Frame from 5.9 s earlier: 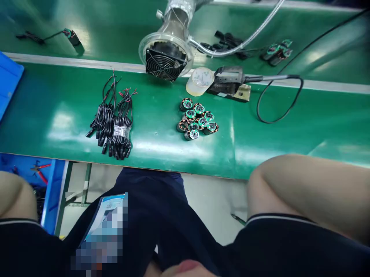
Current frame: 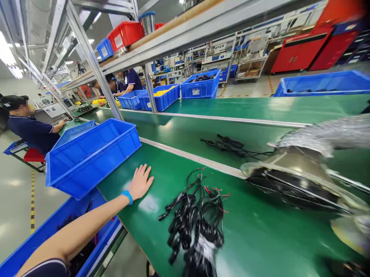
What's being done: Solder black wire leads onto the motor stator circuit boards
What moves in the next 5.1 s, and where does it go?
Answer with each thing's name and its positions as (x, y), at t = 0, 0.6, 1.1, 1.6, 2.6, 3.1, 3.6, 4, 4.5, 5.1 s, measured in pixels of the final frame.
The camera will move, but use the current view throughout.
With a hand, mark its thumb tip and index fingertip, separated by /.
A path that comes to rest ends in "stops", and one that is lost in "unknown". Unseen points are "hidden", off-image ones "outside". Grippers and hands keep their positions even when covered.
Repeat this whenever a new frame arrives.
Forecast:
motor stator with green circuit board and black lead: hidden (127, 116) (138, 111) (150, 106) (174, 152) (185, 149) (198, 159) (210, 151) (194, 144) (195, 145)
left hand: (152, 177)/(150, 168) (149, 113)/(148, 116) unknown

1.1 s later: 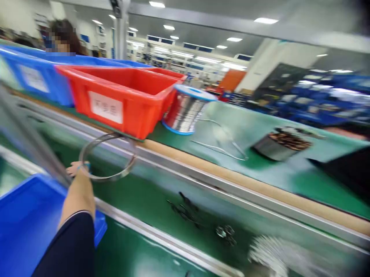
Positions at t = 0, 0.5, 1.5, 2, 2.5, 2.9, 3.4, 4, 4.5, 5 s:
motor stator with green circuit board and black lead: (107, 170) (126, 161) outside outside outside outside outside outside outside outside
bunch of three stators with black leads: (225, 234) (225, 234) (225, 234) (225, 234) (225, 234) (225, 234) (225, 234) (225, 234) (225, 234) (184, 205)

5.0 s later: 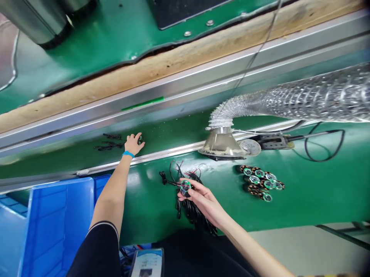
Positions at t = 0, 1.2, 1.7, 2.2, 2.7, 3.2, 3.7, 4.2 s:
motor stator with green circuit board and black lead: (186, 189) (196, 229) (196, 258) (191, 262) (189, 268) outside outside (185, 276)
bunch of three stators with black leads: (139, 140) (157, 186) (157, 190) (160, 188) (162, 186) stops
left hand: (144, 143)/(140, 134) (166, 188)/(164, 176) (163, 194)/(162, 175) (164, 182)/(163, 177) (165, 180)/(163, 177) (154, 181)/(161, 170) (153, 184)/(161, 173) (152, 184)/(161, 175)
right hand: (188, 191)/(180, 180) (203, 235)/(190, 221) (204, 266)/(188, 252) (199, 270)/(184, 256) (198, 276)/(182, 262) outside/(181, 272) outside/(176, 276) outside/(177, 265)

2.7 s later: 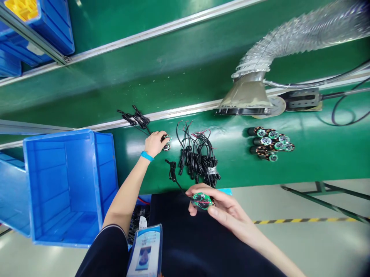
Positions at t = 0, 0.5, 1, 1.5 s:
motor stator with green circuit board and black lead: (202, 201) (203, 210) (195, 214) (193, 209)
left hand: (168, 139)/(166, 136) (157, 138)/(164, 129) (156, 142)/(164, 132) (154, 142)/(164, 134)
right hand: (210, 208)/(195, 196) (209, 215)/(192, 205) (203, 220)/(186, 208) (202, 214)/(186, 201)

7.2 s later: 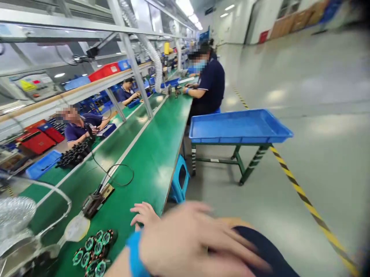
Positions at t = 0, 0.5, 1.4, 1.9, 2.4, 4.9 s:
motor stator with green circuit board and black lead: hidden outside outside (70, 257) (93, 187) hidden
right hand: (135, 223)/(135, 220) (143, 220)/(138, 222) (146, 234)/(148, 224) (149, 201)/(148, 203) (140, 199)/(131, 191) (174, 146)/(179, 146)

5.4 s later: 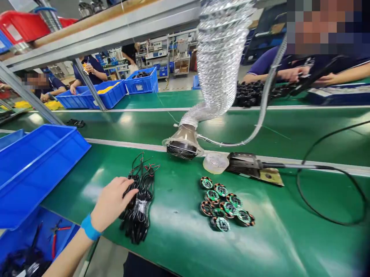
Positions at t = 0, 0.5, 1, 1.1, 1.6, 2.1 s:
plastic-wrapped bundle of black wire leads: (140, 206) (140, 206) (143, 206) (145, 205) (148, 204) (155, 195)
loose bunch of black wire leads: (128, 199) (131, 192) (130, 188) (129, 186) (118, 189) (118, 189)
left hand: (137, 194)/(134, 187) (134, 193)/(129, 180) (132, 197)/(130, 183) (128, 195)/(127, 181) (154, 209)/(154, 192) (156, 202)/(148, 179)

